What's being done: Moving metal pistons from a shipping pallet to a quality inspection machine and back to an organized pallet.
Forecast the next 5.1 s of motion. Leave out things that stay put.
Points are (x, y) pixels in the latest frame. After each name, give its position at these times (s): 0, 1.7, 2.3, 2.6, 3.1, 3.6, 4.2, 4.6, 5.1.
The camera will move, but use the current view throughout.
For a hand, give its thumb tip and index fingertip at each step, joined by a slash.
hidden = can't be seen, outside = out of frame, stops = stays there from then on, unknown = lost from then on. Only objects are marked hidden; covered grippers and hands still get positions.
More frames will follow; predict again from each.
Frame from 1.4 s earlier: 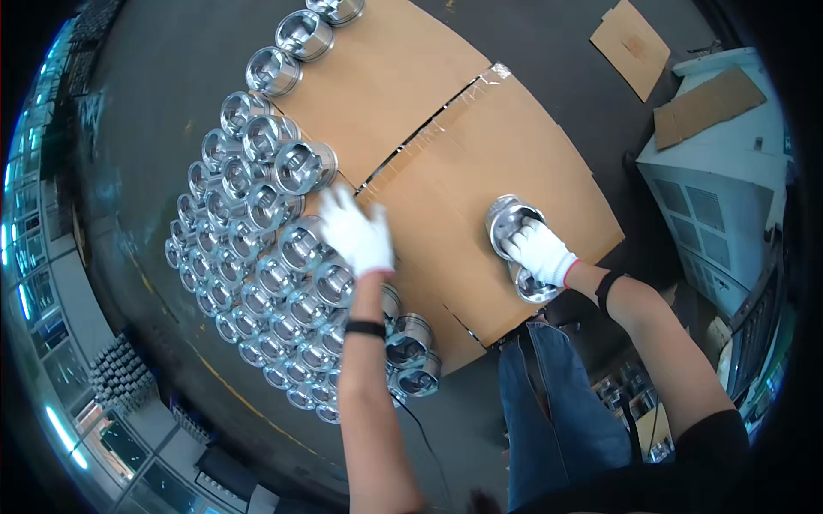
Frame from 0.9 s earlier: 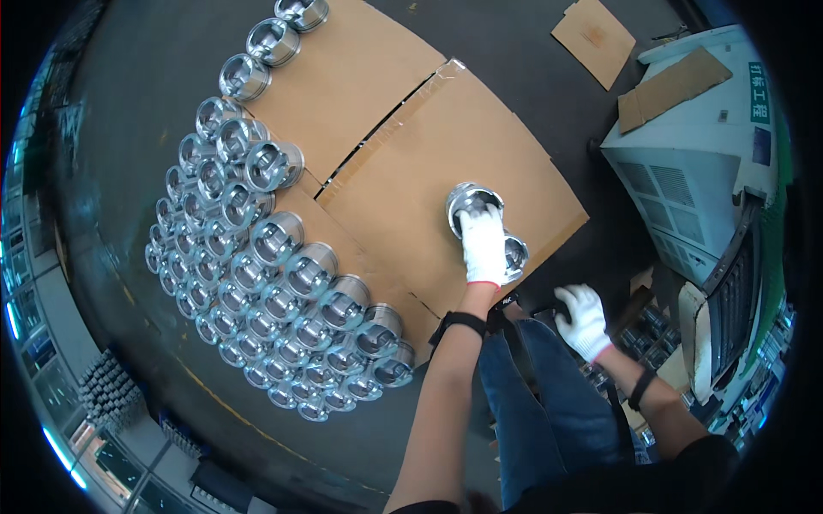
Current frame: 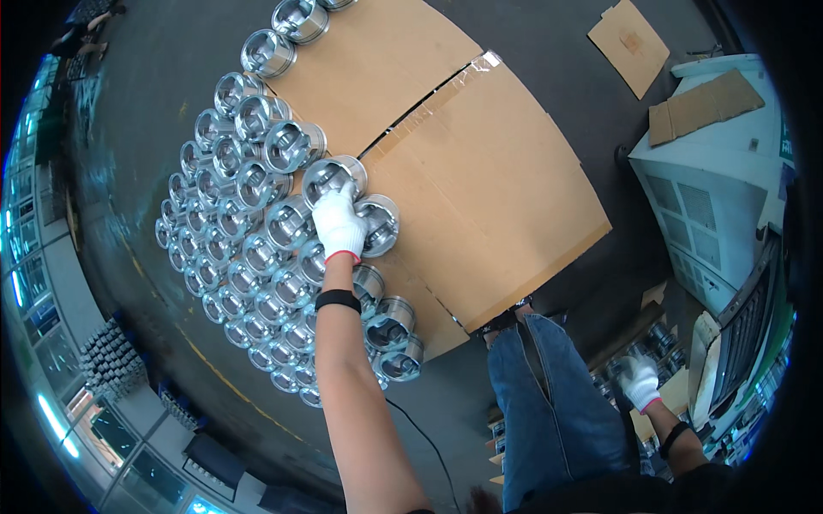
shiny metal piston: hidden hidden (663, 439) (663, 439) (663, 439) (662, 436) (667, 425) (670, 421) (659, 431)
shiny metal piston: hidden hidden (645, 450) (645, 450) (645, 450) (643, 452) (654, 444) stops
left hand: (355, 213)/(351, 190) (423, 385)/(428, 377) (675, 456)/(681, 442) (651, 460)/(661, 446) (668, 394)/(680, 384) stops
right hand: (623, 373)/(625, 361) (574, 473)/(580, 459) (536, 483)/(531, 477) (606, 457)/(600, 453) (649, 452)/(640, 454) (658, 439)/(650, 445) (661, 431)/(663, 436) (668, 425)/(673, 424) (658, 429)/(665, 425)

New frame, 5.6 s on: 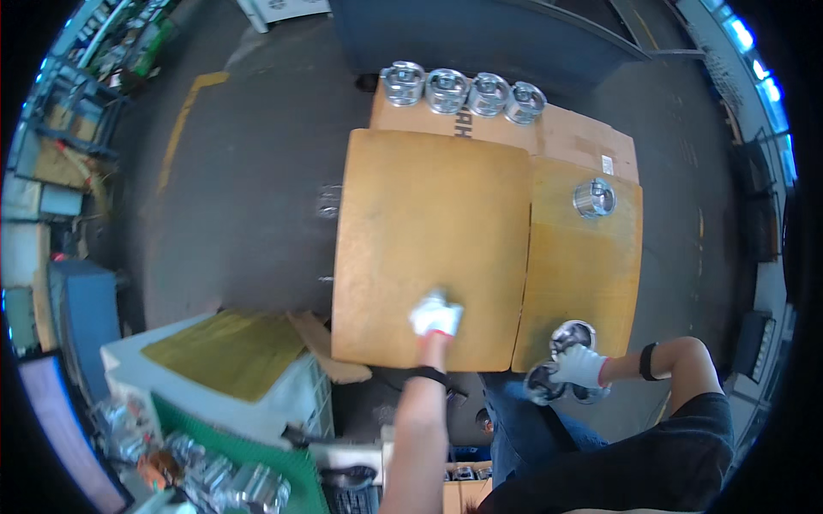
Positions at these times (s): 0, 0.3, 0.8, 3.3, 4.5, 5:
shiny metal piston: (589, 385) (612, 402) (529, 506) outside outside outside
shiny metal piston: (547, 382) (570, 400) outside outside stops
shiny metal piston: (572, 342) (603, 355) (494, 489) outside stops
left hand: (461, 309)/(440, 297) (523, 431)/(514, 413) outside outside outside outside
right hand: (560, 376)/(561, 374) (590, 388)/(586, 382) (499, 507)/(486, 504) outside outside outside

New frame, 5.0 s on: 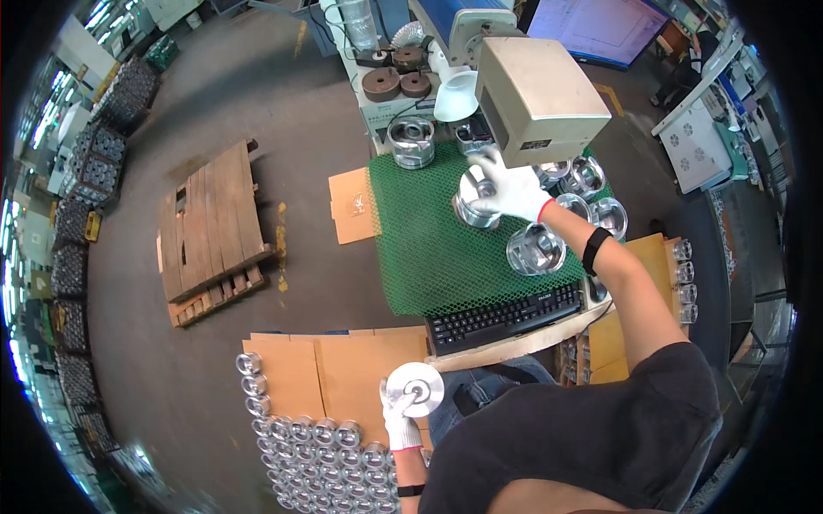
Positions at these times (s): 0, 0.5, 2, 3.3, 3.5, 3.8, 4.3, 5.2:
shiny metal piston: (414, 389) (402, 387) (426, 360) (413, 185) stops
shiny metal piston: (480, 198) (485, 196) (485, 196) (485, 196) (485, 196) (485, 196) (485, 196) (459, 320)
shiny metal piston: (535, 249) (535, 249) (535, 249) (537, 248) (497, 307) (365, 438) (468, 332) (511, 231)
left hand: (414, 399)/(386, 381) (400, 387)/(382, 374) (415, 386)/(417, 373) (410, 348)/(416, 338) (376, 387)/(381, 377) (368, 394)/(376, 373) (442, 331)/(450, 321) (460, 332)/(431, 296)
right hand: (481, 207)/(480, 165) (479, 248)/(483, 206) (434, 355)/(430, 343) (515, 262)/(527, 253) (484, 320)/(492, 308) (397, 438)/(376, 414) (489, 306)/(470, 309) (521, 225)/(521, 212)

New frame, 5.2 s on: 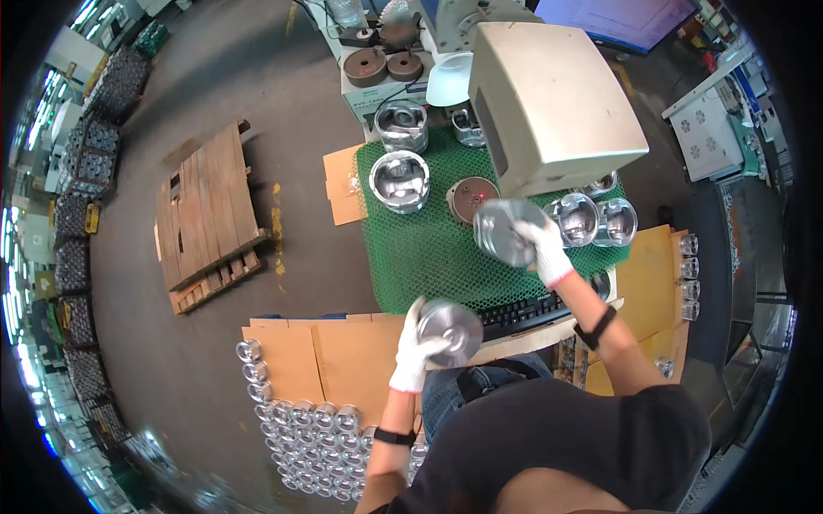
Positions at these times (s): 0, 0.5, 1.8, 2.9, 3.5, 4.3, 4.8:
shiny metal piston: (447, 333) (394, 405) (395, 381) (418, 250) (405, 240) stops
shiny metal piston: (509, 231) (482, 194) stops
shiny metal piston: (572, 220) (572, 220) (572, 220) (572, 220) (572, 220) (472, 357) (376, 367)
left hand: (451, 341)/(422, 298) (395, 410)/(369, 390) (391, 384)/(385, 362) (387, 392)/(392, 386) (416, 340)/(424, 336) (378, 379)/(391, 365) (320, 385)/(336, 355)
right hand: (520, 227)/(521, 210) (489, 185)/(488, 175) (483, 301)/(488, 264) (413, 275)/(414, 267) (486, 335)/(481, 317) (476, 373)/(481, 356) (422, 352)/(410, 355)

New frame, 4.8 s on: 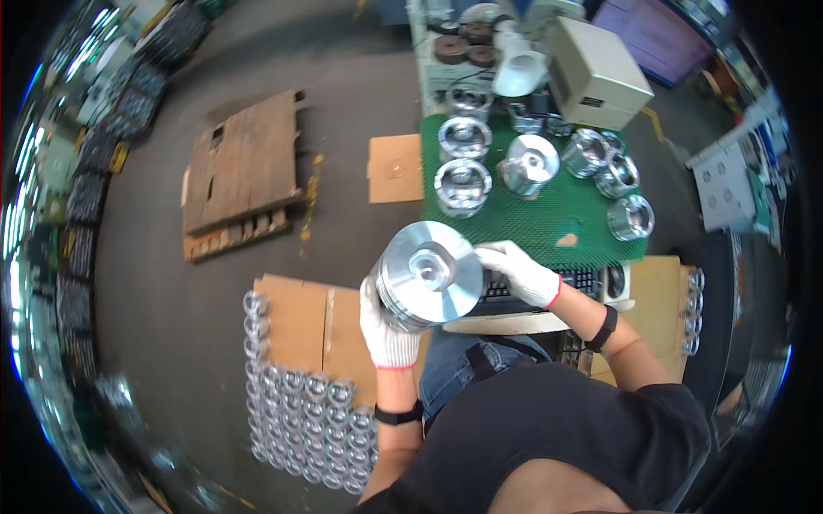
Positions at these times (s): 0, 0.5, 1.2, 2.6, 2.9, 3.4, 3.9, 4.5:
shiny metal piston: (462, 188) (462, 188) (462, 188) (462, 188) (462, 188) (462, 188) (462, 188) (471, 209)
shiny metal piston: (529, 164) (529, 164) (503, 278) (472, 307) (515, 334) (483, 256) (453, 244) (474, 266)
shiny metal piston: (427, 275) (579, 281) (546, 188) (527, 163) stops
left hand: (366, 285)/(387, 261) (528, 228)/(515, 215) (501, 287)/(473, 256) (452, 317)/(456, 300) (493, 343)/(497, 337) (460, 292)/(470, 291) (436, 257)/(462, 260) (412, 303)/(420, 299)
right hand: (480, 255)/(463, 267) (585, 283)/(576, 274) (558, 180)/(558, 172) (520, 272)/(501, 277) (554, 305)/(536, 313) (491, 279)/(477, 265) (459, 257)/(451, 230) (478, 237)/(469, 218)

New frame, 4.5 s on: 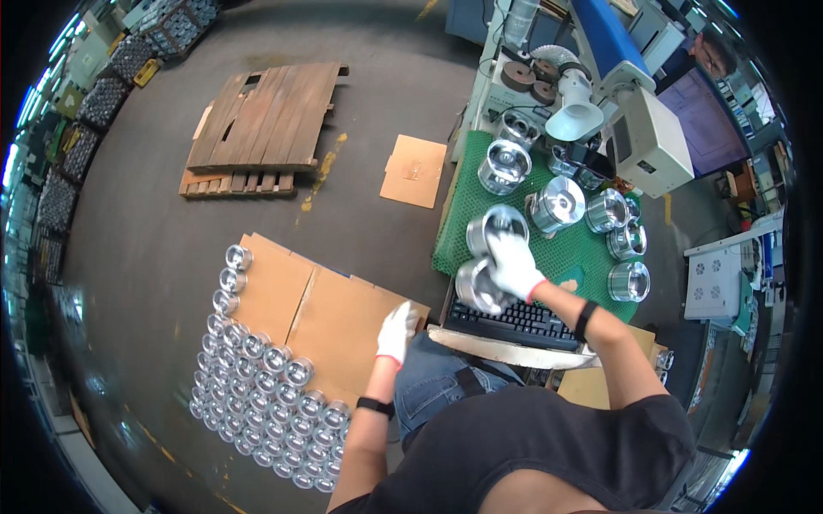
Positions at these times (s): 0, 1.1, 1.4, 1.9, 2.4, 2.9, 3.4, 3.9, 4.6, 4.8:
shiny metal piston: (504, 166) (414, 356) (377, 478) (393, 447) (374, 413) (371, 410) (368, 412) (380, 409) stops
shiny metal piston: (496, 231) (533, 335) (421, 379) (346, 384) (322, 381) stops
shiny metal piston: (484, 285) (538, 382) (462, 408) (376, 399) (347, 396) stops
left hand: (406, 305)/(413, 304) (439, 360)/(425, 356) (385, 466)/(382, 468) (412, 444)/(404, 443) (384, 411)/(386, 410) (375, 409)/(375, 408) (388, 411)/(375, 407) (373, 421)/(389, 417) (380, 418)/(389, 413) (402, 433)/(411, 431)
right hand: (493, 259)/(490, 239) (543, 371)/(526, 345) (449, 399)/(423, 388) (367, 396)/(344, 390) (339, 392)/(326, 390) (365, 388)/(352, 380) (400, 400)/(408, 390) (374, 406)/(376, 398) (380, 406)/(384, 389) (400, 404)/(406, 389)

